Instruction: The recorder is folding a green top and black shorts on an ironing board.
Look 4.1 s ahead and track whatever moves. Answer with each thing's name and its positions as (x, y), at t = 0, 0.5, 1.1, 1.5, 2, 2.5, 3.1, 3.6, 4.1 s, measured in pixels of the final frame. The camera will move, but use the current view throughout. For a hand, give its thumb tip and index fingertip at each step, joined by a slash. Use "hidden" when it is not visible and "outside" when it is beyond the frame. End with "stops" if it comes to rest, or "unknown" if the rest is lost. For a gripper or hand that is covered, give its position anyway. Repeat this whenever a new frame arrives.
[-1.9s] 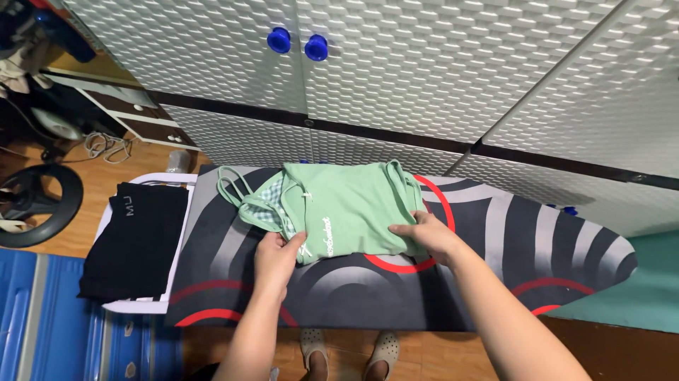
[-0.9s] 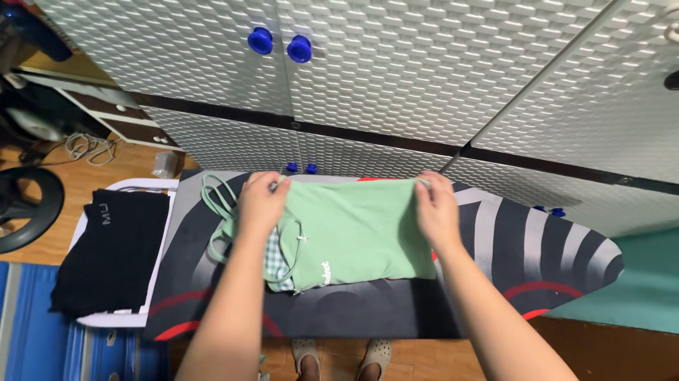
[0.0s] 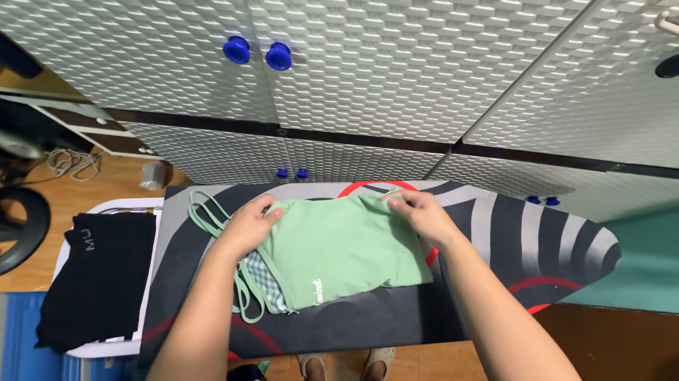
green top with gingham trim: (329, 250) (325, 232) (338, 239) (319, 248) (370, 273) (420, 303) (421, 175) (385, 270) (384, 270)
left hand: (283, 213)/(278, 215) (356, 228)/(356, 215) (375, 295)/(394, 262) (329, 305)/(332, 296) (304, 296)/(304, 284) (365, 300)/(376, 264) (349, 178)/(354, 167) (334, 313)/(329, 306) (385, 263)/(370, 247)
right hand: (390, 203)/(383, 204) (409, 242)/(419, 233) (445, 245)/(450, 219) (318, 216)/(323, 194) (426, 235)/(408, 229) (509, 274)/(486, 255) (505, 193)/(503, 171) (440, 318)/(440, 306) (410, 268)/(415, 216)

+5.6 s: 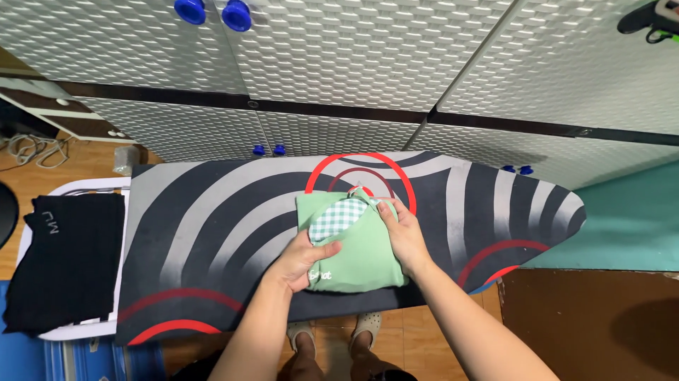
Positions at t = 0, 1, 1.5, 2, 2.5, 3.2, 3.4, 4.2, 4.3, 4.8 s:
green top with gingham trim: (355, 241) (350, 249) (346, 263) (350, 262) (351, 254) (353, 250) (354, 253) (353, 255) (354, 256) (351, 263)
left hand: (340, 246)/(343, 221) (307, 249)/(282, 237) (343, 236)/(326, 215) (330, 226)/(330, 221) (372, 251)/(375, 230) (383, 249)/(374, 222) (383, 253)/(375, 225) (293, 268)/(292, 276) (286, 267)/(290, 276) (302, 272)/(289, 262)
right hand: (380, 204)/(370, 205) (413, 236)/(419, 228) (366, 234)/(349, 211) (341, 215)/(349, 222) (394, 248)/(397, 240) (398, 210)/(399, 211) (409, 201)/(404, 206) (408, 270)/(404, 278) (414, 268)/(407, 276) (399, 284)/(409, 279)

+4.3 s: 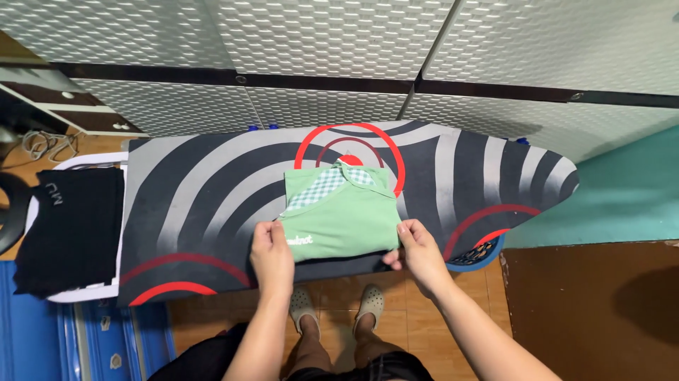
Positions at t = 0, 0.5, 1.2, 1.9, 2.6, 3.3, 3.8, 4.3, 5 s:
green top with gingham trim: (342, 212) (336, 217) (333, 203) (346, 223) (363, 234) (392, 175) (354, 221) (337, 214) (361, 222)
left hand: (276, 221)/(281, 232) (292, 226)/(280, 218) (329, 210)/(306, 183) (306, 214)/(316, 219) (329, 239)/(321, 207) (318, 191)/(350, 177) (325, 234)/(302, 230) (297, 253)/(296, 226) (368, 233)/(342, 203)
right hand: (400, 221)/(394, 231) (385, 236)/(395, 233) (364, 204)/(367, 173) (393, 190)/(381, 196) (367, 233)/(366, 196) (391, 234)/(380, 191) (369, 194)/(360, 182) (330, 162)/(333, 152) (384, 206)/(374, 179)

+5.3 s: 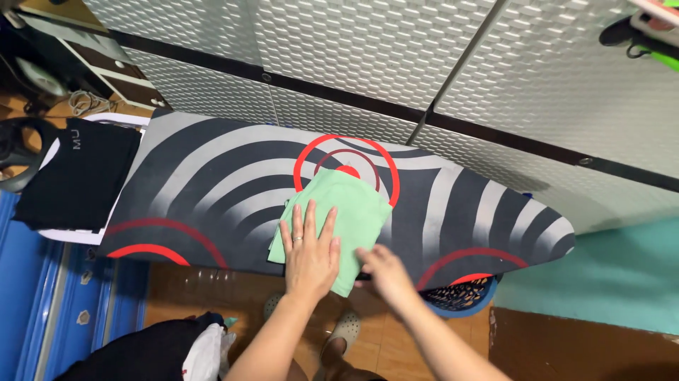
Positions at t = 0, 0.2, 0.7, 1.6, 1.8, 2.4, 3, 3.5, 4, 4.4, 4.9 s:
green top with gingham trim: (335, 226) (327, 218) (289, 218) (9, 159) (52, 178) (71, 155) stops
left hand: (336, 240)/(329, 208) (310, 219)/(308, 203) (255, 239)/(257, 219) (25, 212)/(4, 201) (77, 220)/(78, 222) (49, 334)/(52, 329) outside outside outside outside outside
right hand: (361, 251)/(358, 250) (336, 241)/(347, 212) (316, 274)/(304, 263) (74, 124)/(74, 115) (104, 146)/(98, 125) (57, 250)/(50, 246) outside outside outside outside outside

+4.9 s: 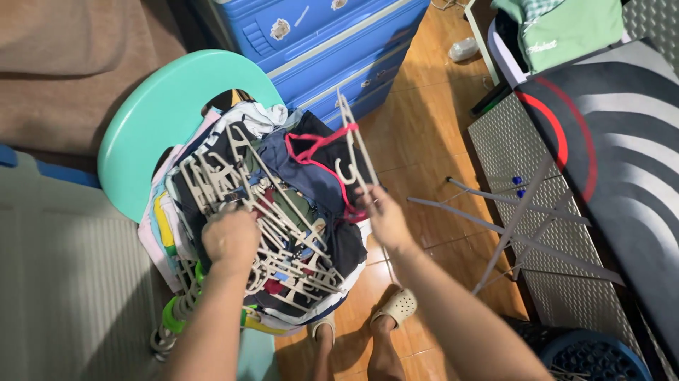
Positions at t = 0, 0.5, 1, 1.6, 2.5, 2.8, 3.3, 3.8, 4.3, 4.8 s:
black camisole with pink trim: (327, 164) (365, 178) (468, 237) outside outside outside outside outside outside outside
beige plastic clothes hanger: (363, 180) (404, 131) (622, 154) outside outside hidden outside hidden outside outside
left hand: (256, 215)/(246, 227) (261, 245)/(270, 240) (402, 171)/(375, 140) outside outside outside outside outside outside outside
right hand: (365, 197)/(357, 194) (436, 154)/(427, 146) outside outside outside outside outside outside outside outside

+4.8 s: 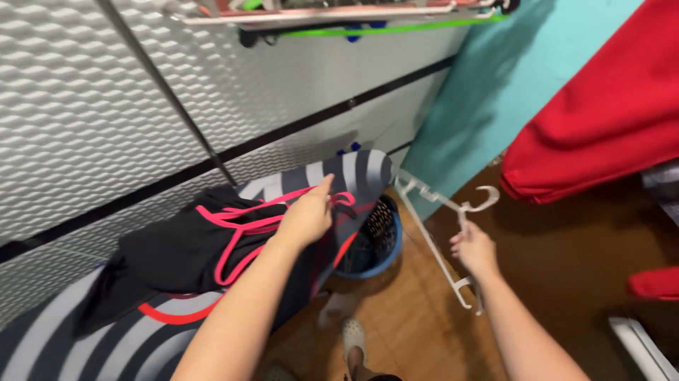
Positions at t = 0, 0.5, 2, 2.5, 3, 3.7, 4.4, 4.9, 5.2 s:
black camisole with pink trim: (186, 254) (193, 249) (128, 285) (5, 293) (14, 299) (135, 341) outside outside outside
beige plastic clothes hanger: (446, 228) (369, 253) hidden hidden hidden hidden hidden hidden hidden
left hand: (331, 207)/(335, 181) (279, 230)/(253, 194) (67, 354)/(80, 337) outside outside outside/(54, 371) outside outside outside
right hand: (464, 236)/(459, 221) (420, 197)/(416, 191) outside (142, 7)/(164, 26) (140, 141)/(163, 163) (107, 380)/(90, 368) (127, 367)/(116, 368) (119, 361)/(126, 347) (110, 302)/(95, 315)

